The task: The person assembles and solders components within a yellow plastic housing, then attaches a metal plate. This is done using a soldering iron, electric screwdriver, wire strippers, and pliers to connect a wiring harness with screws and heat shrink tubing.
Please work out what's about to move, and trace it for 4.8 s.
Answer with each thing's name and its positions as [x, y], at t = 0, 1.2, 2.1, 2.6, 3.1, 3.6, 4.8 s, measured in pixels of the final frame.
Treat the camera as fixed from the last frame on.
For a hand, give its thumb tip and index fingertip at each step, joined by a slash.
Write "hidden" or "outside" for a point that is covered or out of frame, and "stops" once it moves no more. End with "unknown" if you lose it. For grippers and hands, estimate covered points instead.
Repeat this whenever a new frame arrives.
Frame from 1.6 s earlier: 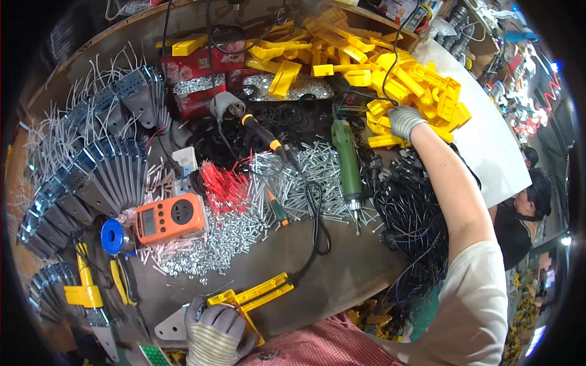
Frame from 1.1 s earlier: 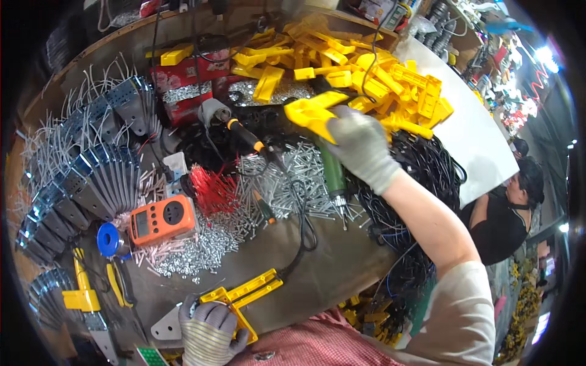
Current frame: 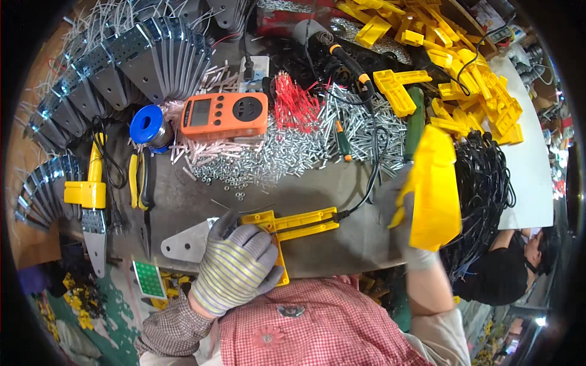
yellow pipe welder body with metal plate: [266, 225] [244, 240] [258, 221] [253, 219] [256, 222] [241, 242] [263, 243]
yellow plastic housing cover: [434, 188] [269, 244] [269, 236] [267, 236] [264, 247] hidden [277, 248]
left hand: [274, 272]/[269, 254] [269, 292]/[275, 223] [273, 277]/[277, 205] [267, 283]/[276, 211] [274, 285]/[278, 215] [330, 262]/[331, 195] [270, 185]/[279, 154]
right hand: [418, 183]/[410, 161] [292, 215]/[293, 207] [282, 174]/[301, 185] [303, 173]/[298, 175] [276, 189]/[295, 193] [292, 217]/[298, 207] [326, 146]/[329, 131]

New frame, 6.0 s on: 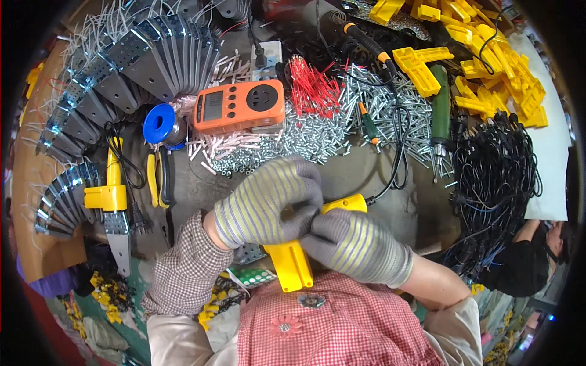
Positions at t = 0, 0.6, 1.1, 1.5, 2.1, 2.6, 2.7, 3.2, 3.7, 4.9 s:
yellow pipe welder body with metal plate: [279, 247] [277, 231] [277, 231] [277, 231] [280, 226] [275, 229] [274, 226] [278, 232] [280, 230] [290, 262]
yellow plastic housing cover: [290, 259] [290, 236] [290, 236] [290, 236] [292, 233] [288, 233] [287, 231] [290, 238] [292, 238] [294, 268]
left hand: [308, 215]/[314, 206] [290, 187]/[287, 183] [270, 214]/[270, 204] [316, 220]/[323, 199] [290, 302]/[288, 296] [306, 302]/[309, 297] [302, 292]/[305, 287] [279, 188]/[278, 183] [286, 179]/[287, 170] [349, 210]/[347, 196]
right hand: [321, 256]/[315, 246] [329, 149]/[323, 145] [341, 165]/[342, 155] [325, 217]/[321, 201] [324, 296]/[318, 284] [330, 292]/[321, 284] [344, 276]/[334, 270] [367, 260]/[364, 249] [355, 233]/[355, 222] [437, 120]/[454, 97]

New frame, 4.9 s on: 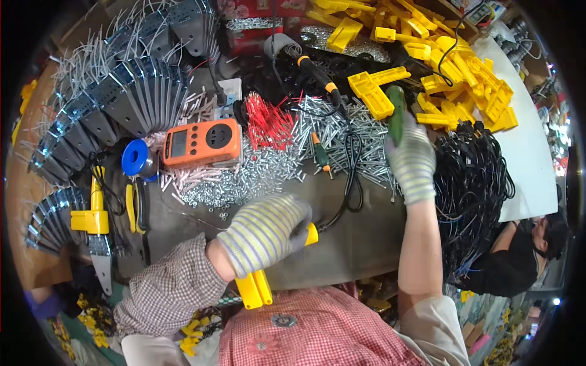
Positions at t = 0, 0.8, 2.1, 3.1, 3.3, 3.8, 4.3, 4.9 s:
yellow pipe welder body with metal plate: [252, 282] [255, 293] [231, 248] [242, 229] [244, 226] [249, 223] [252, 221] [273, 266]
yellow plastic housing cover: [255, 287] [258, 298] [268, 297] [285, 273] [291, 267] [296, 268] [257, 216] [278, 271]
green electric screwdriver: [397, 124] [432, 187] [379, 229] [405, 255] [368, 332] [348, 317] [325, 336] outside
left hand: [301, 233]/[298, 220] [297, 250]/[292, 224] [298, 252]/[293, 230] [305, 224]/[299, 211] [302, 207]/[296, 193] [300, 198]/[297, 191] [305, 193]/[301, 186] [273, 245]/[265, 213]
right hand: [389, 139]/[404, 114] [430, 214]/[413, 148] [334, 275]/[333, 198] [350, 294]/[357, 214] outside/[312, 297] [289, 333]/[296, 270] [266, 349]/[269, 302] outside

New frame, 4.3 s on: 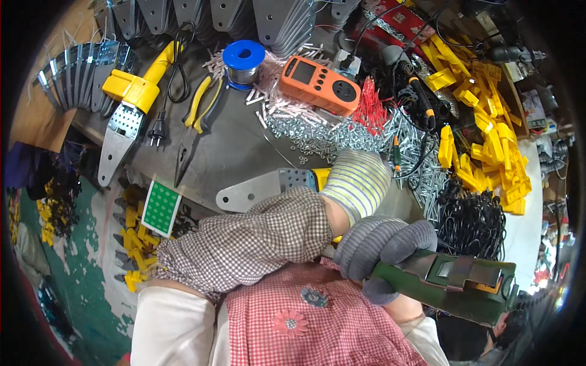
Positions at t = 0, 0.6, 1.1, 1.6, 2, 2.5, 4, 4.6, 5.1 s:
yellow pipe welder body with metal plate: [317, 180] [341, 227] [336, 215] [332, 219] [330, 217] [330, 217] [328, 213] stops
yellow plastic housing cover: [324, 178] [344, 234] [342, 226] [337, 231] [338, 228] [338, 228] [335, 223] stops
green electric screwdriver: [438, 282] [528, 271] [458, 165] [487, 173] [435, 214] [425, 211] [423, 206] stops
left hand: [379, 180]/[375, 173] [353, 207]/[358, 176] [321, 234]/[331, 186] [313, 241]/[329, 195] [292, 161]/[290, 156] [290, 199]/[292, 191] [303, 218]/[301, 205] [292, 208]/[295, 196] [301, 219]/[298, 206]
right hand: [365, 299]/[389, 248] [500, 318]/[481, 264] [413, 199]/[397, 140] [477, 216]/[436, 128] [477, 211]/[464, 194] [464, 205]/[449, 191] stops

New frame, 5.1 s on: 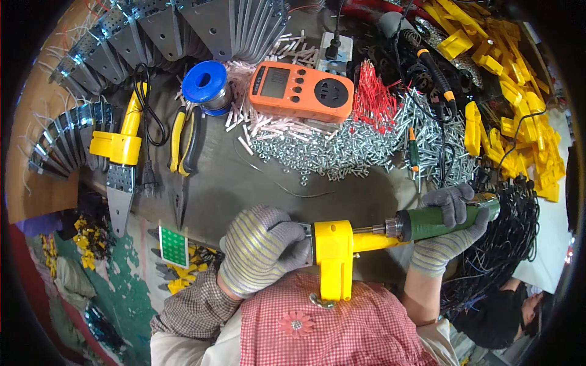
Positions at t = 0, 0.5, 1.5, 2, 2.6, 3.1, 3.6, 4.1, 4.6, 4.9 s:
yellow pipe welder body with metal plate: [328, 242] [329, 242] [330, 245] [330, 245] [323, 240] [323, 240] [323, 237] [319, 239] [318, 234] [296, 199]
yellow plastic housing cover: [337, 252] [338, 252] [339, 255] [339, 255] [331, 253] [331, 251] [332, 248] [329, 249] [328, 243] [311, 178]
green electric screwdriver: [441, 220] [442, 217] [484, 275] [476, 284] [434, 297] [430, 291] [429, 286] [530, 234] [469, 268] [469, 268]
black power cord with plug: [445, 157] [445, 157] [445, 157] [445, 157] [445, 157] [445, 157] [445, 157] [445, 157] [441, 187] [462, 112]
left hand: [303, 248]/[297, 239] [303, 249]/[304, 233] [279, 189]/[280, 179] [283, 221]/[285, 217] [299, 264]/[293, 261] [300, 265]/[299, 257] [297, 269]/[300, 259] [297, 265]/[299, 259] [277, 267]/[277, 222] [247, 219]/[234, 194]
right hand: [491, 209]/[475, 195] [490, 207]/[473, 195] [505, 241]/[493, 219] [490, 244]/[476, 230] [485, 249]/[468, 236] [484, 247]/[469, 233] [485, 247]/[470, 234] [472, 182]/[492, 158] [451, 117]/[461, 106] [468, 102]/[463, 88]

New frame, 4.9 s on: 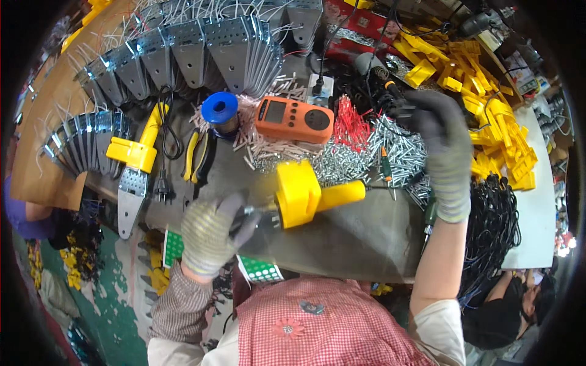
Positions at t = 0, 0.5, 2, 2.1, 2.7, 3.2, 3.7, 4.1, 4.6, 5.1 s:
yellow pipe welder body with metal plate: [293, 203] [288, 192] [293, 189] [292, 190] [244, 241] [161, 281] hidden hidden hidden hidden
yellow plastic housing cover: [304, 190] [294, 169] [294, 168] [293, 169] [246, 222] [167, 286] hidden hidden hidden hidden
black power cord with plug: [403, 114] [316, 109] [382, 113] [382, 113] [320, 89] [112, 307] hidden hidden hidden hidden
metal heating plate with white wires: hidden hidden hidden hidden hidden hidden hidden [99, 140] [297, 239] [291, 240]
black plastic spacer ring: hidden hidden hidden hidden hidden hidden hidden [423, 198] [380, 235] [382, 241]
left hand: [252, 220]/[243, 196] [228, 269]/[224, 259] [264, 218]/[252, 161] [267, 219]/[255, 162] [240, 276]/[217, 203] [129, 290]/[122, 288] [105, 255]/[101, 254] [112, 156]/[98, 147] [258, 257]/[274, 223] [342, 247]/[350, 239]
right hand: [418, 113]/[415, 105] [314, 102]/[314, 93] [317, 158]/[322, 156] [315, 158]/[319, 156] [315, 107]/[314, 87] [397, 214]/[395, 204] [414, 125]/[417, 122] [417, 201]/[420, 191] [381, 253]/[387, 237] [374, 262]/[387, 235]

